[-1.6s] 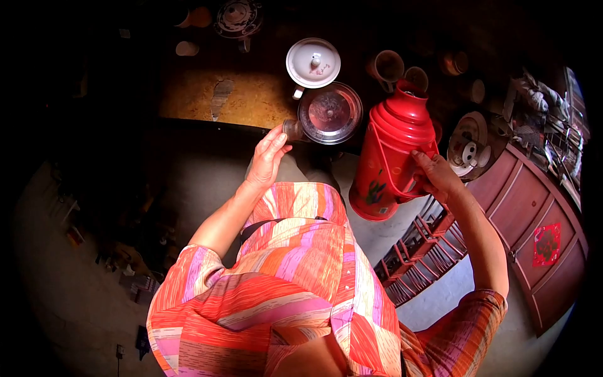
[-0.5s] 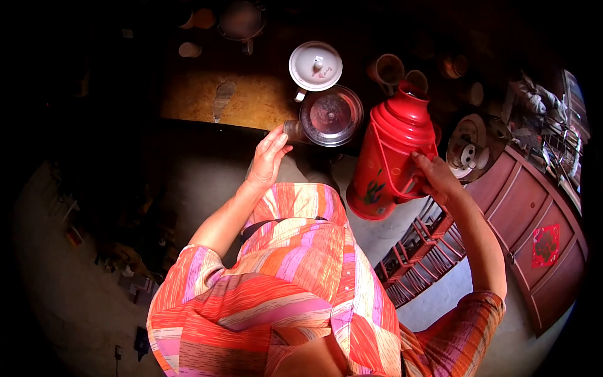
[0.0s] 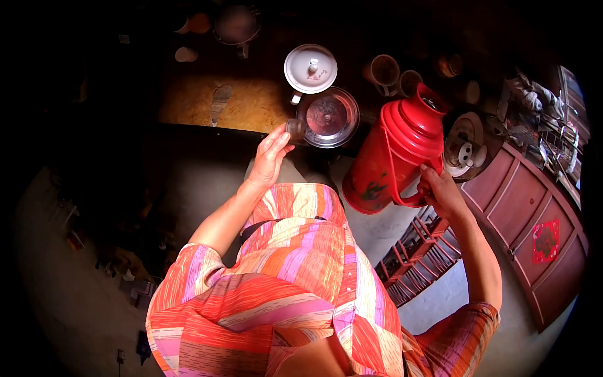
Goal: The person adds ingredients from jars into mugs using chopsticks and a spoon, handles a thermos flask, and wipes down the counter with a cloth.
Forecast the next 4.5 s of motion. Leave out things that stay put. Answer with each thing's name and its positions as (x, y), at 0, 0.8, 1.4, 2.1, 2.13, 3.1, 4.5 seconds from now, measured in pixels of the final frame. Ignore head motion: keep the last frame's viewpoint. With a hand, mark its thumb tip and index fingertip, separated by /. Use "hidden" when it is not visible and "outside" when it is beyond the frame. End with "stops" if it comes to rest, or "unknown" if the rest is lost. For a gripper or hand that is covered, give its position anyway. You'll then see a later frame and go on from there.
red thermos flask: (397, 154) (395, 163) (413, 168) (408, 230) (406, 232) (410, 264) (429, 222)
dark cork thermos stopper: (295, 129) (294, 130) (320, 127) (460, 233) (458, 238) (437, 292) (444, 214)
red thermos cap: hidden hidden hidden hidden hidden (465, 254) (412, 125)
left hand: (285, 136)/(290, 124) (285, 135)/(289, 124) (311, 133)/(317, 121) (452, 242)/(468, 217) (448, 247)/(464, 223) (422, 287)/(439, 293) (415, 143)/(432, 117)
right hand: (422, 163)/(427, 175) (425, 160)/(424, 169) (437, 189)/(439, 198) (405, 267)/(401, 264) (402, 269)/(399, 266) (388, 286)/(387, 282) (429, 232)/(427, 229)

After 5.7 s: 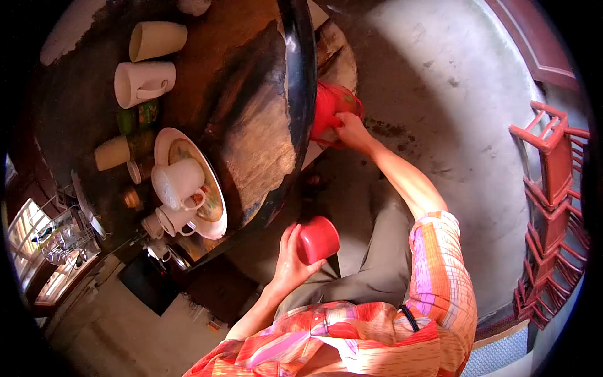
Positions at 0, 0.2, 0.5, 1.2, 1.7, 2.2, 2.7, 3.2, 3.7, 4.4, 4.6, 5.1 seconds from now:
red thermos flask: (332, 113) (323, 106) (318, 108) (331, 107) (331, 107) (331, 107) hidden hidden hidden hidden hidden hidden
red thermos cap: (317, 238) (320, 229) (330, 208) (312, 166) hidden hidden hidden hidden hidden hidden hidden hidden
round metal pot lid: (177, 254) (177, 254) (177, 254) (177, 254) (177, 254) (177, 254) (177, 254) (177, 254) (173, 250) (145, 296) (152, 297) (132, 247)
left hand: (322, 264)/(298, 227) (326, 253)/(301, 215) (336, 233)/(309, 192) (302, 182)/(288, 168) (277, 172)/(284, 161) (319, 147)/(315, 145) (341, 239)/(340, 236) (190, 258)/(191, 254) (187, 253)/(187, 249) (145, 297)/(149, 288) (149, 291)/(151, 289) (134, 239)/(132, 234)
right hand: (337, 127)/(333, 121) (330, 124)/(327, 116) (331, 124)/(329, 113) (292, 128)/(275, 115) (382, 94)/(374, 76) (440, 190)/(435, 184) (442, 196)/(440, 183) (211, 293)/(213, 284) (182, 290)/(183, 282) (144, 282)/(150, 276) (151, 282)/(157, 278) (181, 287)/(187, 280)

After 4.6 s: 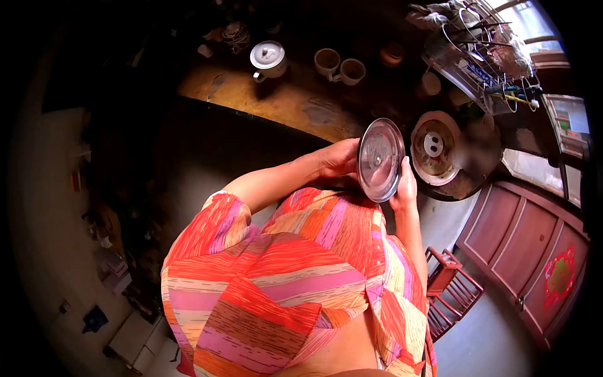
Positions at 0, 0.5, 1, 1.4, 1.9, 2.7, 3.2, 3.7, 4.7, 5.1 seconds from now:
round metal pot lid: (381, 160) (339, 60) (344, 69) stops
left hand: (373, 146)/(384, 152) (341, 58)/(341, 50) (352, 67)/(352, 61) (352, 68)/(356, 61) (349, 65)/(355, 62) (347, 65)/(353, 57) (349, 66)/(355, 58) (347, 66)/(353, 59) (350, 67)/(357, 57) (352, 71)/(358, 60)
right hand: (407, 157)/(391, 151) (394, 185)/(389, 181) (400, 197)/(396, 193) (400, 199)/(397, 195) (399, 200)/(396, 195) (397, 202)/(394, 198) (397, 204)/(393, 199) stops

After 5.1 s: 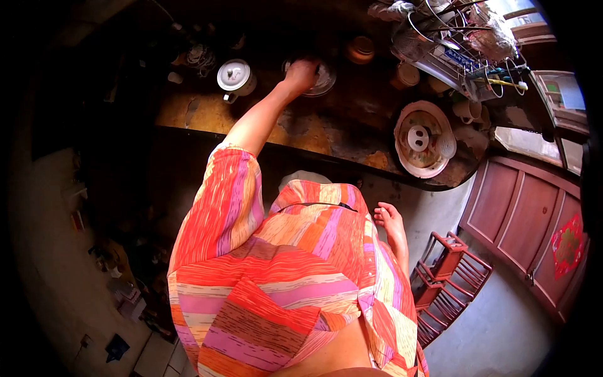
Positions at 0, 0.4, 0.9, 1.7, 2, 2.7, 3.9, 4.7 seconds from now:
grey wiping cloth: (474, 140) (474, 140) (474, 140) (483, 126) (487, 176) (278, 157) (275, 105) (350, 132)
left hand: (315, 75)/(320, 63) (315, 79)/(320, 62) (344, 170)/(340, 163) (380, 219)/(376, 210) (393, 212)/(389, 201) (282, 152)/(281, 147) (276, 112)/(276, 97) (355, 144)/(363, 131)
right hand: (381, 209)/(378, 204) (380, 208)/(377, 203) (418, 207)/(417, 204) (482, 127)/(487, 123) (487, 179)/(490, 174) (346, 210)/(344, 197) (355, 218)/(355, 211) (370, 235)/(370, 229)

